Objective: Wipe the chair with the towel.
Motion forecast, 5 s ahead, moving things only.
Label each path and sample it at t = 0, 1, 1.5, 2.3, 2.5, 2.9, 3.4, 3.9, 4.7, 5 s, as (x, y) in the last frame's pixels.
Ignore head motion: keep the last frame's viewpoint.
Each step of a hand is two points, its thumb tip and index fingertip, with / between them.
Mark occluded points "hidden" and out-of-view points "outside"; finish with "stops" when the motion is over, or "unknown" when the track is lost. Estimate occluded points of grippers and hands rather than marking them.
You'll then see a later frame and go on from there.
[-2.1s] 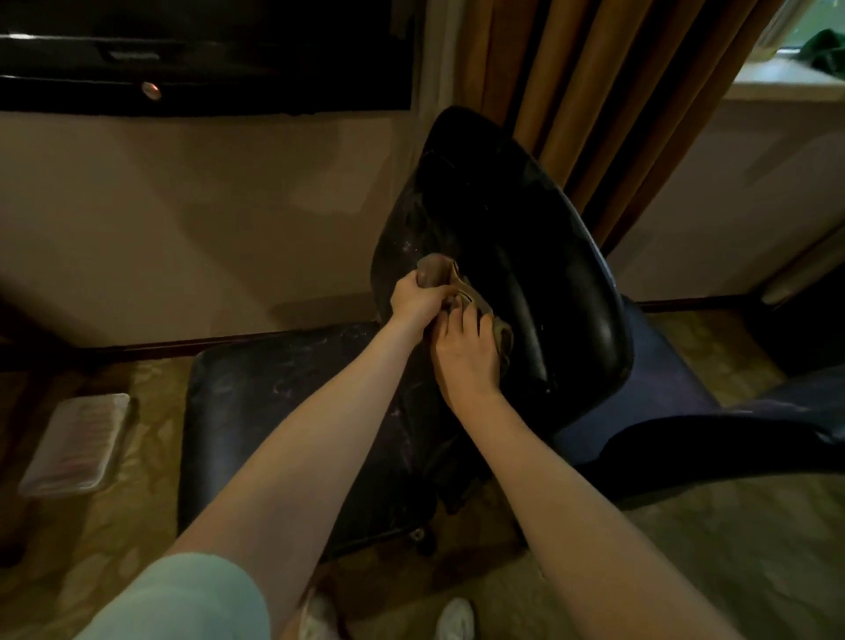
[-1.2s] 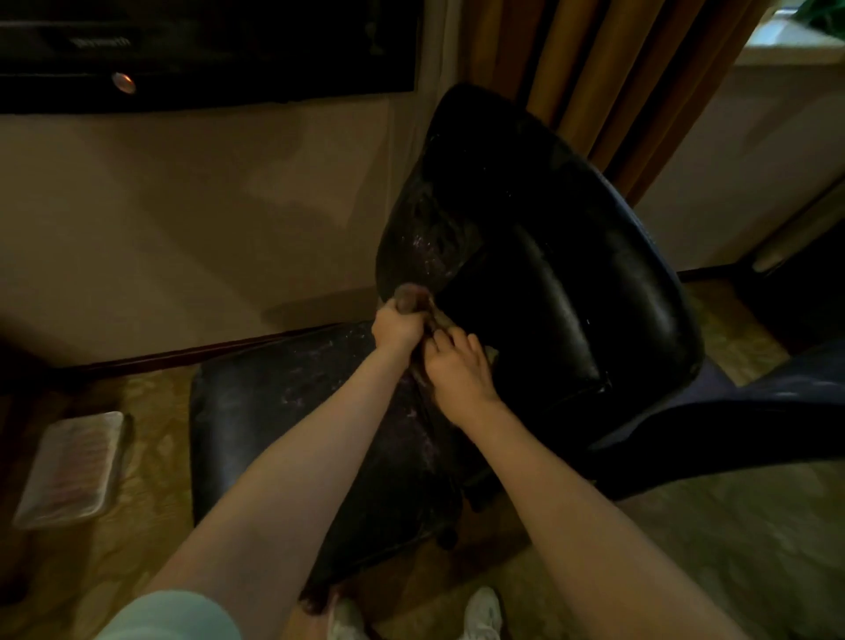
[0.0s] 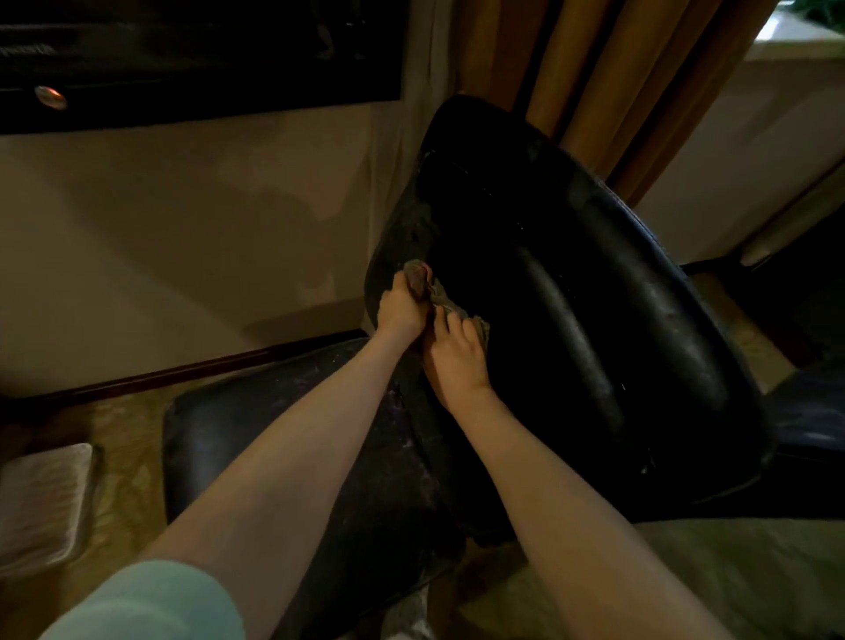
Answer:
gray-brown striped towel: (438, 298) (408, 135) (417, 162) (381, 261) (385, 264) (387, 275) (440, 318) (442, 272) (384, 243) (418, 206)
black leather swivel chair: (456, 383) (454, 360) (464, 358) (479, 352) (481, 356) (480, 379) (489, 407) (489, 398) (463, 378) (464, 371)
left hand: (426, 300)/(413, 280) (396, 144)/(369, 131) (407, 169)/(397, 144) (378, 270)/(373, 269) (376, 268)/(370, 266) (380, 250)/(375, 234) (459, 253)/(459, 230) (447, 292)/(445, 275) (384, 263)/(380, 242) (433, 242)/(431, 216)
right hand: (437, 358)/(446, 314) (438, 226)/(431, 184) (418, 219)/(425, 198) (386, 294)/(386, 284) (392, 297)/(387, 281) (391, 329)/(393, 262) (479, 295)/(500, 246) (471, 301)/(492, 231) (450, 271)/(451, 194) (449, 271)/(450, 194)

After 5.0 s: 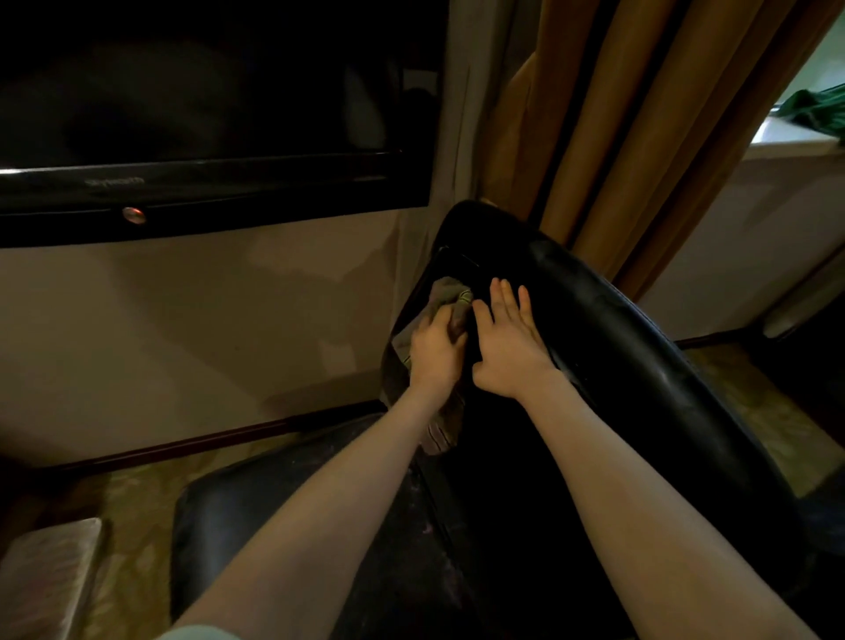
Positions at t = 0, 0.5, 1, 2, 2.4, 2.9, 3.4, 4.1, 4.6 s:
gray-brown striped towel: (446, 301) (387, 476) (391, 466) (414, 608) outside (461, 584) (524, 583) (478, 575) (535, 622)
black leather swivel chair: (488, 455) (487, 459) (463, 468) (442, 471) stops
left hand: (460, 334)/(458, 309) (403, 423)/(398, 424) (385, 393)/(380, 382) (401, 541)/(386, 512) (398, 620)/(367, 533) (453, 594)/(459, 530) (515, 604)/(517, 566) (475, 608)/(480, 565) outside/(565, 609)
right hand: (477, 363)/(476, 291) (478, 363)/(473, 291) (426, 437)/(429, 378) outside/(446, 589) outside/(434, 623) outside/(496, 572) (552, 612)/(557, 579) (486, 600)/(494, 575) (552, 623)/(579, 628)

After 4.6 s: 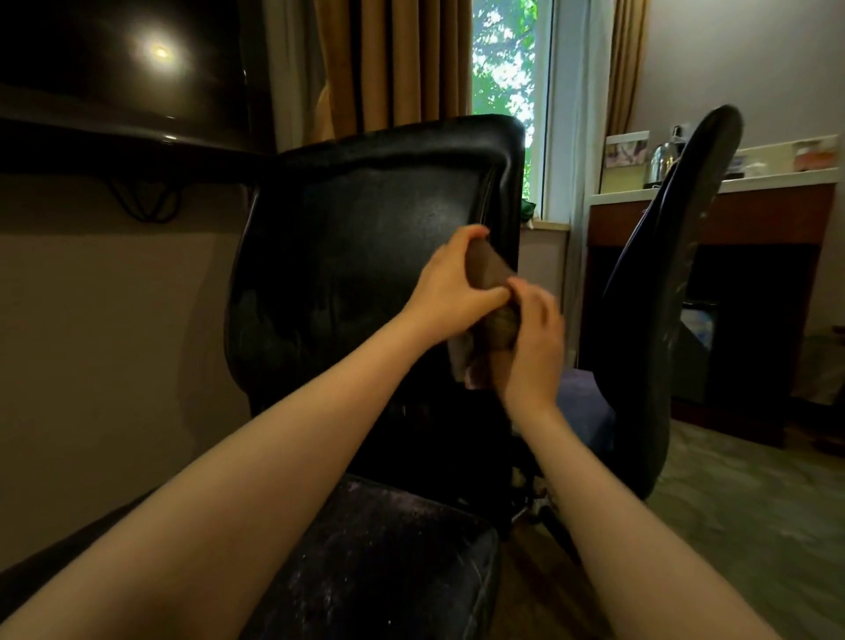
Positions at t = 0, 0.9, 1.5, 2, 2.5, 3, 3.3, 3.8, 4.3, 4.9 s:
gray-brown striped towel: (486, 317) (507, 484) (515, 374) (493, 385) (437, 354) (408, 395) (383, 254) (358, 397) (373, 363) (394, 359)
black leather swivel chair: (357, 402) (357, 402) (357, 402) (357, 402) (351, 418) (352, 414) (362, 414) (362, 412) (342, 429) (352, 439)
left hand: (506, 293)/(486, 235) (521, 452)/(512, 437) (510, 374)/(504, 351) (511, 399)/(483, 366) (390, 390)/(379, 367) (381, 404)/(371, 397) (358, 275)/(353, 248) (319, 425)/(324, 418) (317, 406)/(313, 372) (272, 416)/(265, 377)
right hand: (501, 321)/(512, 279) (507, 473)/(508, 457) (507, 407)/(505, 369) (504, 431)/(500, 392) (432, 437)/(421, 402) (415, 456)/(401, 432) (397, 288)/(384, 267) (357, 432)/(351, 431) (389, 385)/(397, 387) (396, 363)/(388, 348)

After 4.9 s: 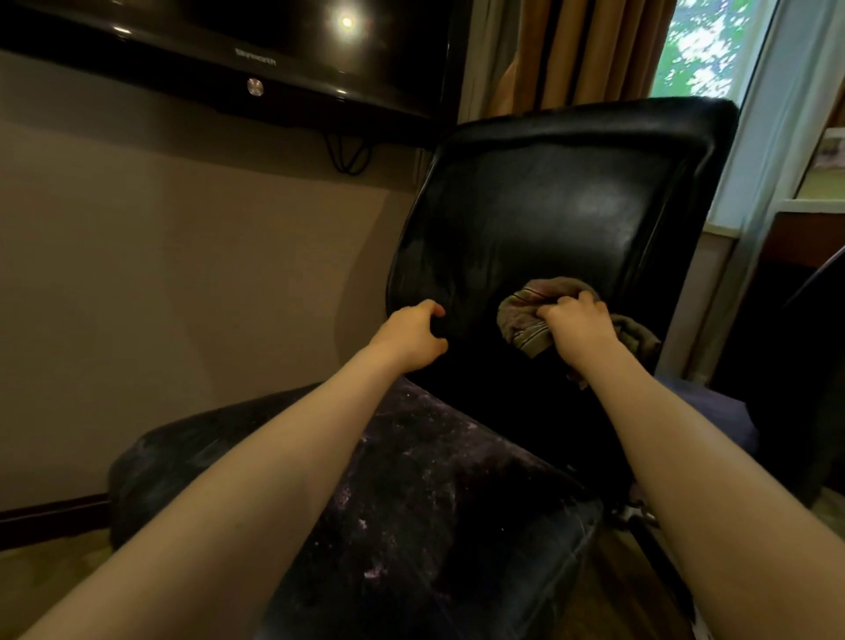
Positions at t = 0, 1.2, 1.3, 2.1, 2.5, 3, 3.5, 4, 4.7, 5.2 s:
gray-brown striped towel: (544, 319) (485, 239) (482, 253) (445, 359) (425, 206) (416, 269) (420, 308) (442, 340) (474, 366) (504, 297)
black leather swivel chair: (482, 383) (473, 321) (467, 321) (484, 329) (447, 308) (463, 312) (473, 317) (490, 331) (506, 350) (464, 337)
left hand: (444, 338)/(439, 308) (468, 265)/(477, 213) (460, 280)/(474, 231) (415, 368)/(435, 347) (409, 222)/(413, 196) (392, 286)/(396, 268) (399, 323)/(406, 309) (415, 358)/(424, 345) (444, 380)/(458, 365) (476, 310)/(484, 291)
right hand: (547, 323)/(539, 309) (481, 253)/(478, 214) (475, 268)/(475, 230) (447, 375)/(440, 362) (430, 212)/(423, 197) (411, 290)/(405, 260) (420, 311)/(423, 311) (439, 349)/(428, 331) (479, 390)/(471, 362) (513, 329)/(512, 303)

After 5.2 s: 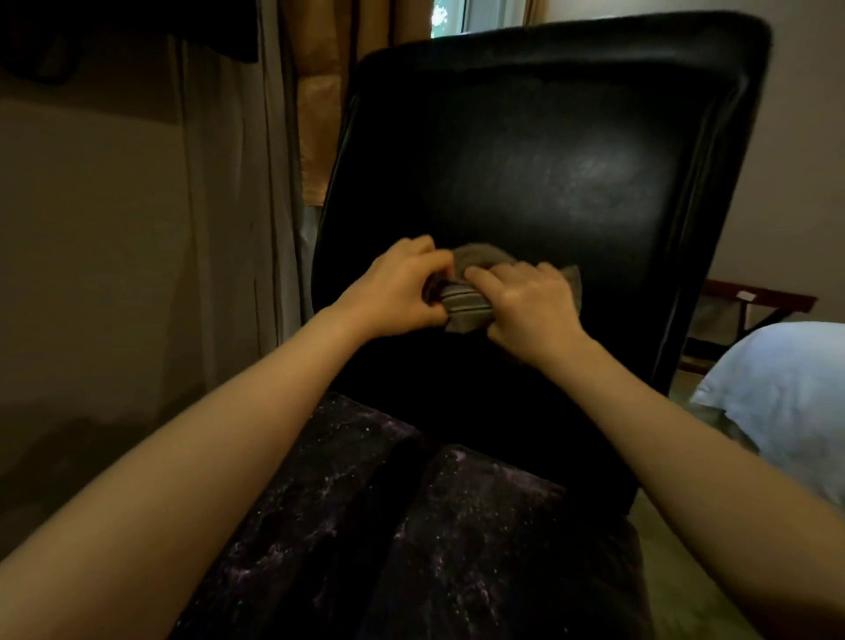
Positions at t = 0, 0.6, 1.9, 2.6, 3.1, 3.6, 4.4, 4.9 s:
gray-brown striped towel: (475, 288) (505, 353) (535, 499) (524, 449) (513, 454) (534, 467) (512, 495) (482, 497)
black leather swivel chair: (482, 363) (479, 381) (439, 438) (444, 427) (433, 426) (458, 429) (462, 459) (464, 461)
left hand: (444, 313)/(445, 284) (471, 372)/(477, 349) (508, 478)/(515, 464) (516, 484)/(503, 458) (507, 516)/(493, 497) (526, 490)/(528, 471) (495, 571)/(482, 546) (488, 618)/(487, 589)
right hand: (500, 326)/(478, 292) (515, 367)/(495, 334) (537, 511)/(527, 481) (551, 469)/(539, 437) (539, 473)/(530, 448) (537, 490)/(539, 455) (523, 523)/(531, 484) (494, 520)/(488, 466)

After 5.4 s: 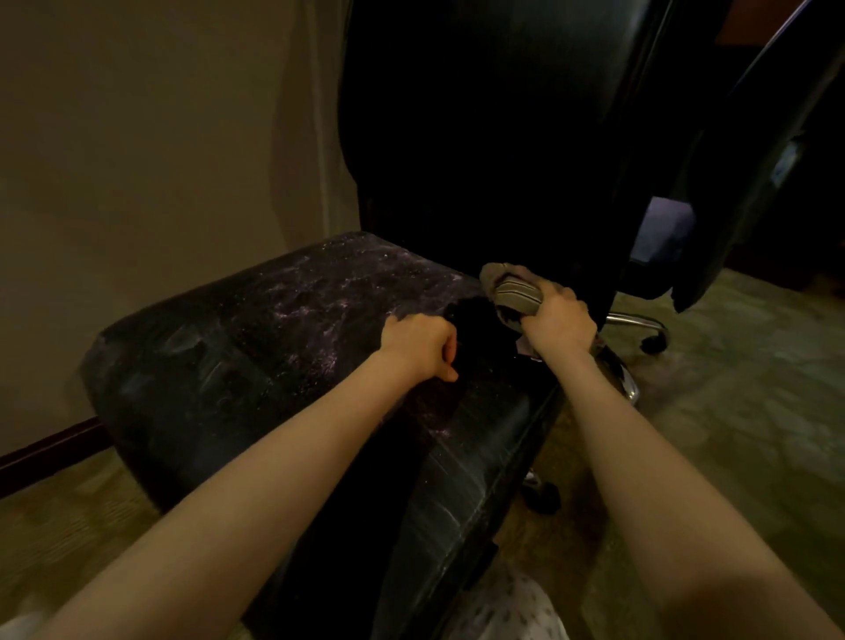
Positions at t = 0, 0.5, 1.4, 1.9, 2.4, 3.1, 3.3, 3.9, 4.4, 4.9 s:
gray-brown striped towel: (516, 296) (496, 318) (512, 282) (511, 289) (508, 283) (497, 285) (485, 299) (443, 337) (420, 384) (614, 309)
black leather swivel chair: (449, 257) (439, 262) (425, 241) (430, 242) (436, 253) (435, 278) (441, 288) (472, 282) (479, 291) (462, 276)
left hand: (455, 371)/(450, 353) (457, 373)/(450, 335) (471, 366)/(486, 298) (465, 367)/(486, 294) (455, 342)/(440, 273) (322, 423)/(253, 381) (311, 427)/(238, 384) (299, 426)/(266, 375) (297, 444)/(300, 401) (548, 363)/(527, 350)
right hand: (526, 317)/(539, 280) (505, 338)/(513, 303) (515, 300)/(527, 270) (513, 307)/(529, 282) (518, 304)/(529, 274) (509, 318)/(521, 276) (497, 329)/(508, 294) (474, 358)/(462, 311) (446, 402)/(439, 359) (613, 326)/(616, 315)

